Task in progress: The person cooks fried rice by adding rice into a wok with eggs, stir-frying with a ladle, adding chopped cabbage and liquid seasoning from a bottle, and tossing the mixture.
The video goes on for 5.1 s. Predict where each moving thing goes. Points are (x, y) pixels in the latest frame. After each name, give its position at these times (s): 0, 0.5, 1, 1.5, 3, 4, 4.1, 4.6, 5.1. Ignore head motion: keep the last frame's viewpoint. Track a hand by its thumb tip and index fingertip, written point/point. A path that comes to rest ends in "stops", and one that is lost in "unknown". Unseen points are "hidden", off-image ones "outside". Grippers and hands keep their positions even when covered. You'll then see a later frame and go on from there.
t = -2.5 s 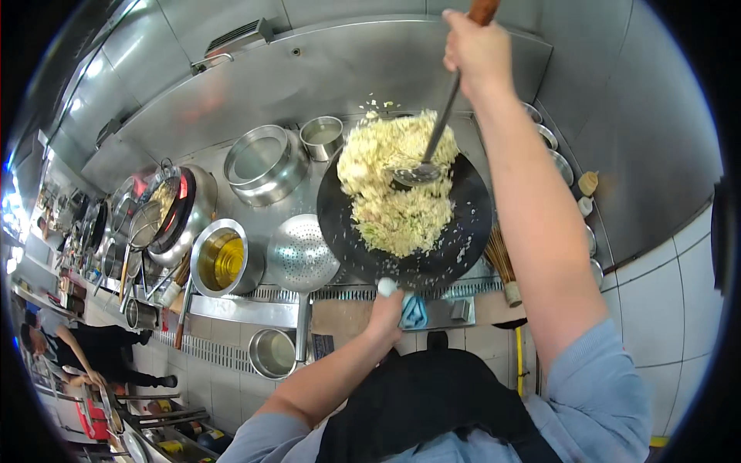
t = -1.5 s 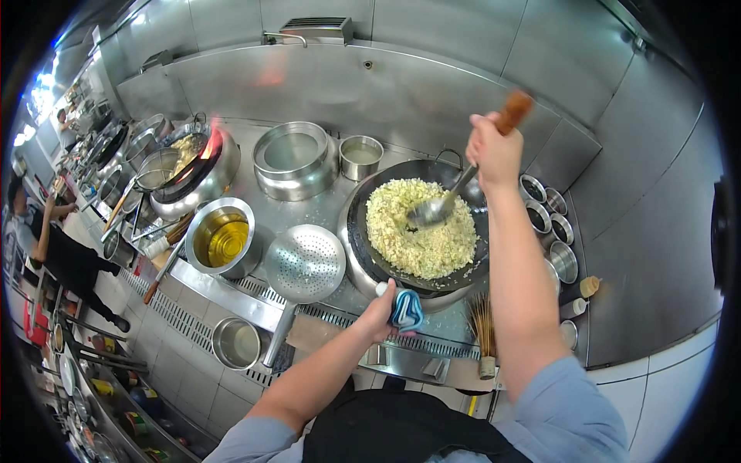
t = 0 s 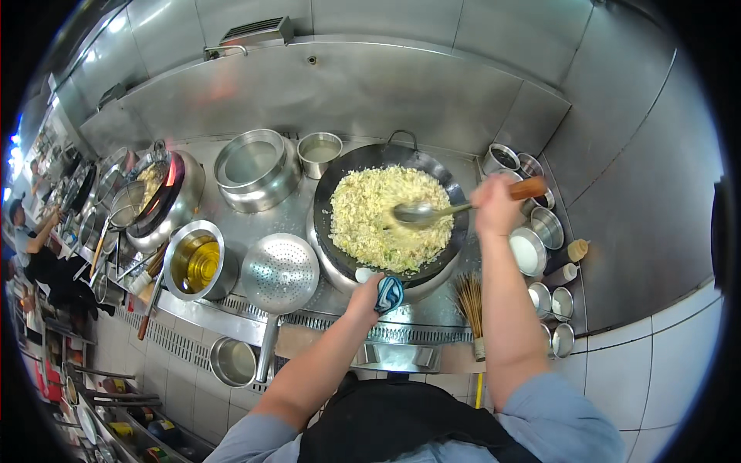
black wok with fried rice: (391, 215) (387, 215) (390, 216) (385, 270) (380, 257) (375, 219) stops
metal ladle with wooden handle: (461, 207) (451, 185) (415, 187) (425, 215) (424, 186) (415, 207) (423, 190) (406, 177) (397, 207)
blue striped cloth: (389, 294) (386, 293) (390, 293) (390, 363) (367, 353) (382, 342) (377, 357) (374, 361) (380, 364)
left hand: (377, 272)/(383, 278) (375, 272)/(380, 276) (375, 271)/(383, 276) (378, 321)/(384, 318) (362, 333)/(365, 330) (381, 307)/(388, 318) (379, 327)/(383, 334) (373, 333)/(377, 336) (381, 337)/(384, 340)
right hand: (505, 160)/(506, 176) (479, 117)/(485, 131) (428, 130)/(433, 142) (428, 142)/(432, 152) (451, 101)/(455, 116) (476, 113)/(473, 134) (429, 128)/(439, 140) (398, 131)/(412, 145) (396, 157)/(410, 170)

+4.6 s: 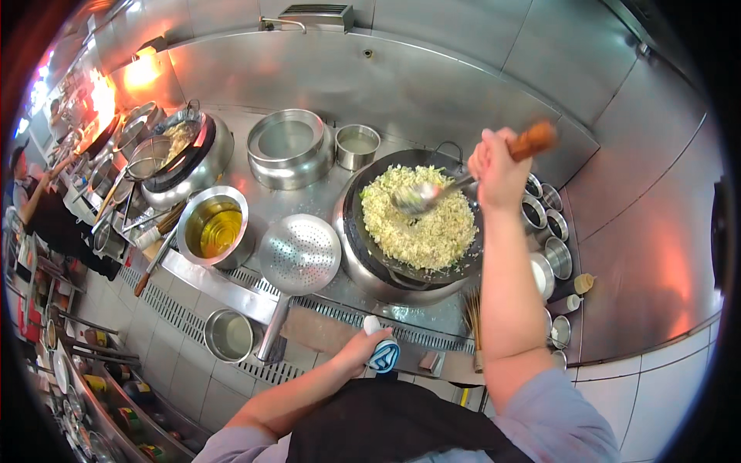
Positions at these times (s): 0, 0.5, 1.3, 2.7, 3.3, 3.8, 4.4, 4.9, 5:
black wok with fried rice: (418, 216) (418, 216) (432, 222) (426, 214) (429, 236) (419, 267) (427, 254) (426, 246) (426, 268)
metal ladle with wooden handle: (462, 183) (450, 209) (493, 219) (466, 182) (471, 192) (504, 194) (467, 239) (472, 208) (495, 189)
blue striped cloth: (384, 357) (390, 360) (405, 296) (406, 290) (409, 315) (370, 367) (401, 296) (393, 324) (378, 358)
left hand: (390, 328)/(391, 332) (397, 334)/(397, 337) (397, 271)/(409, 288) (397, 270)/(397, 269) (397, 299)/(401, 299) (377, 326)/(382, 324) (392, 284)/(399, 288) (389, 303)/(392, 308) (378, 336)/(382, 329)
right hand: (464, 139)/(474, 156) (459, 163)/(470, 177) (528, 168)/(535, 185) (474, 131)/(483, 144) (493, 139)/(496, 146) (540, 129)/(543, 147) (489, 177)/(493, 200) (504, 128)/(503, 147) (523, 112)/(522, 131)

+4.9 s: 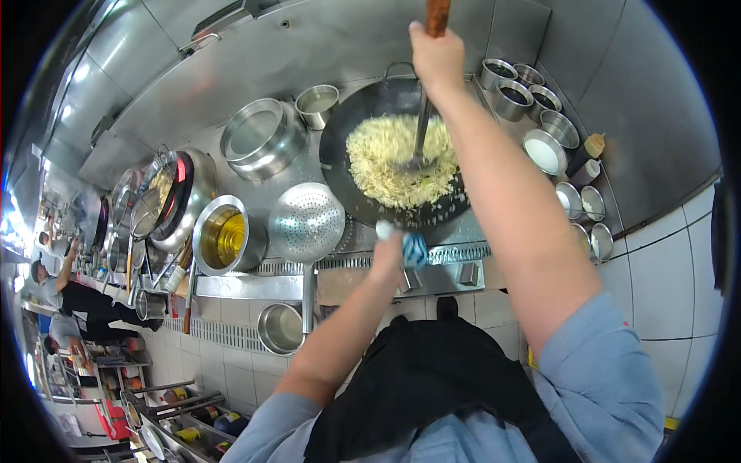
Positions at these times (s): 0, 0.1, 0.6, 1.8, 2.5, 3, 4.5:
black wok with fried rice: (396, 155) (407, 176) (404, 156) (394, 132) (394, 132) (406, 131) (406, 180)
metal ladle with wooden handle: (425, 102) (439, 75) (440, 56) (407, 94) (443, 119) (465, 101) (429, 106)
blue striped cloth: (413, 249) (414, 289) (421, 269) (424, 283) (418, 266) (415, 216) (425, 241)
left hand: (400, 230)/(406, 234) (405, 267)/(407, 259) (408, 238)/(410, 234) (417, 251)/(421, 256) (401, 233)/(419, 244) (404, 193)/(415, 201) (407, 226)/(416, 225)
right hand: (413, 17)/(423, 35) outside/(433, 11) outside (401, 45)/(412, 53) (447, 74)/(459, 88) (481, 48)/(492, 62) (419, 37)/(423, 49)

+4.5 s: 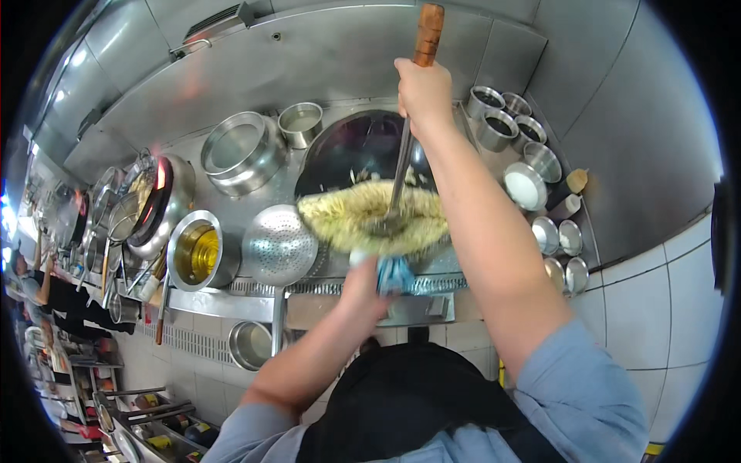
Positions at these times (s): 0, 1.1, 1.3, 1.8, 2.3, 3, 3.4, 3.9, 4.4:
black wok with fried rice: (376, 218) (381, 200) (371, 176) (373, 162) (373, 169) (380, 191) (382, 200) (377, 165) (377, 165)
metal ladle with wooden handle: (406, 141) (396, 198) (413, 238) (452, 197) (460, 224) (464, 239) (445, 218) (448, 197) (419, 195)
blue striped cloth: (394, 275) (383, 300) (379, 248) (386, 251) (386, 245) (386, 273) (387, 306) (382, 289) (386, 287)
left hand: (376, 260)/(385, 260) (375, 275)/(378, 271) (367, 235)/(373, 237) (371, 229)/(383, 236) (372, 231)/(377, 233) (372, 252)/(380, 255) (376, 273)/(378, 269) (374, 252)/(382, 266) (374, 255)/(381, 263)
right hand: (402, 66)/(405, 79) (377, 214)/(389, 212) (433, 297)/(425, 290) (481, 247)/(479, 222) (498, 264)/(492, 241) (506, 270)/(497, 246) (468, 255)/(468, 230) (478, 245)/(471, 216) (431, 203)/(420, 195)

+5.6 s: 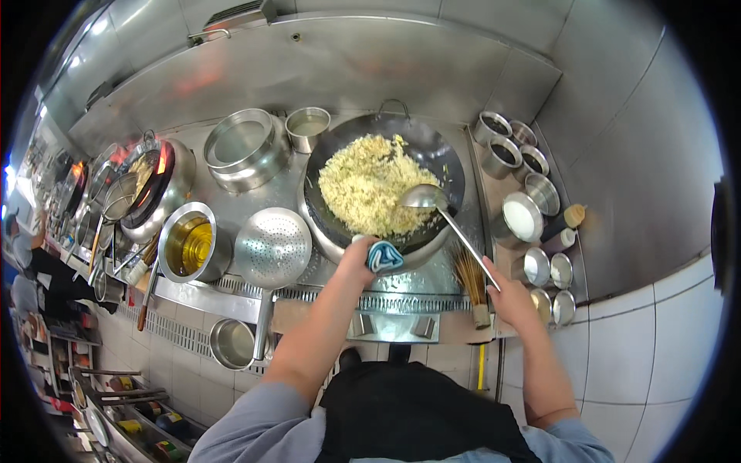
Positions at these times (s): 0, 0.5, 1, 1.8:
black wok with fried rice: (384, 183) (392, 208) (395, 183) (388, 234)
metal ladle with wooden handle: (468, 248) (440, 236) (472, 250) (457, 276)
blue striped cloth: (383, 257) (385, 312) (383, 264) (373, 341)
left hand: (376, 236)/(385, 242) (373, 289)/(376, 288) (372, 241)/(380, 250) (365, 307)/(371, 304)
right hand: (495, 291)/(492, 258) (459, 276)/(459, 249) (496, 303)/(498, 278) (484, 304)/(480, 279)

